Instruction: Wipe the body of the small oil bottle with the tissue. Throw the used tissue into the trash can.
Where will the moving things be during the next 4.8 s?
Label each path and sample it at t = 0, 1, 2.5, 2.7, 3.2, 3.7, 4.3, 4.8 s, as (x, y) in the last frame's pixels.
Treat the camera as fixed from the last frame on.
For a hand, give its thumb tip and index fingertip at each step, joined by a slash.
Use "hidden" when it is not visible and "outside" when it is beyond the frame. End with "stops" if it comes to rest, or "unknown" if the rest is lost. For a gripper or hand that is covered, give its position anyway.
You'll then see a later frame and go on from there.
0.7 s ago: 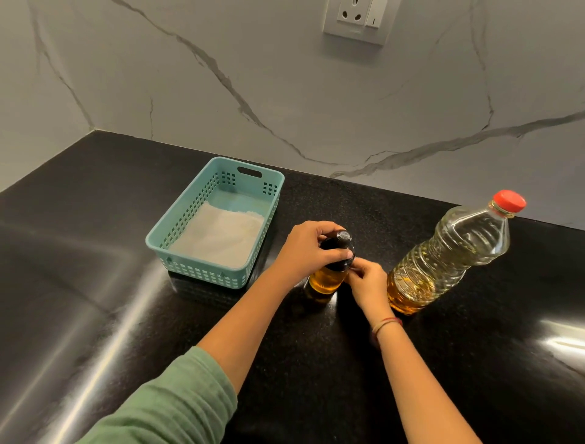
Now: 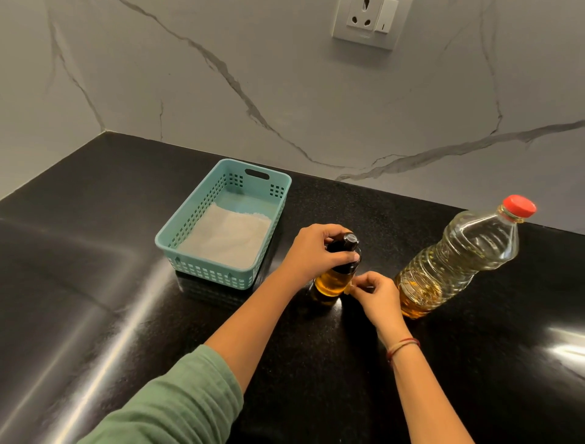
crumpled tissue: (349, 288) (367, 273) (405, 270) (442, 319) outside outside hidden hidden
left hand: (358, 254)/(356, 240) (358, 255)/(357, 235) (417, 282)/(412, 252) (446, 291)/(442, 272) outside outside outside outside
right hand: (347, 288)/(348, 283) (367, 276)/(371, 270) (425, 262)/(394, 253) (469, 288)/(429, 277) outside outside outside outside

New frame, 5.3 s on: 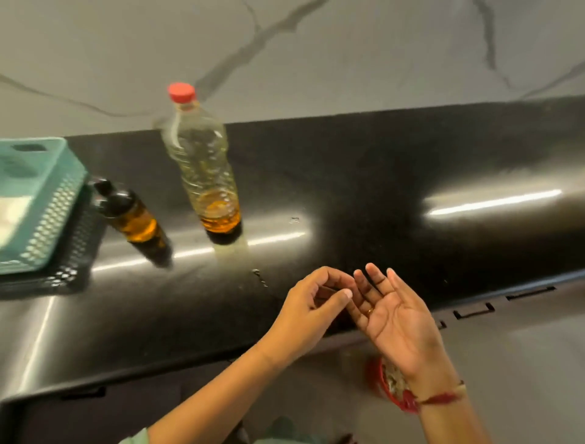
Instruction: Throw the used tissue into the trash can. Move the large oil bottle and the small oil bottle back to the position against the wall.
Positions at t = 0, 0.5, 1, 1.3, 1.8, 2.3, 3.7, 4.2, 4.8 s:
small oil bottle with black cap: (126, 214) (126, 214) (126, 214) (126, 214) (126, 214) (126, 214) (126, 214) (193, 228) (204, 219)
large clear oil bottle with red cap: (204, 165) (204, 165) (204, 165) (201, 162) (212, 154) (218, 87) (222, 84) stops
left hand: (348, 291)/(355, 284) (151, 226)/(151, 216) (185, 223)/(168, 196) (218, 214)/(193, 178) (230, 201)/(203, 166) (238, 129)/(213, 108) (208, 213)/(184, 187) (149, 243)/(108, 219) (153, 209)/(130, 176)
right hand: (390, 271)/(367, 266) (204, 204)/(219, 193) (195, 201)/(237, 173) (181, 195)/(217, 158) (199, 192)/(216, 153) (206, 120)/(220, 94) (172, 212)/(184, 172) (109, 242)/(121, 204) (124, 210)/(128, 178)

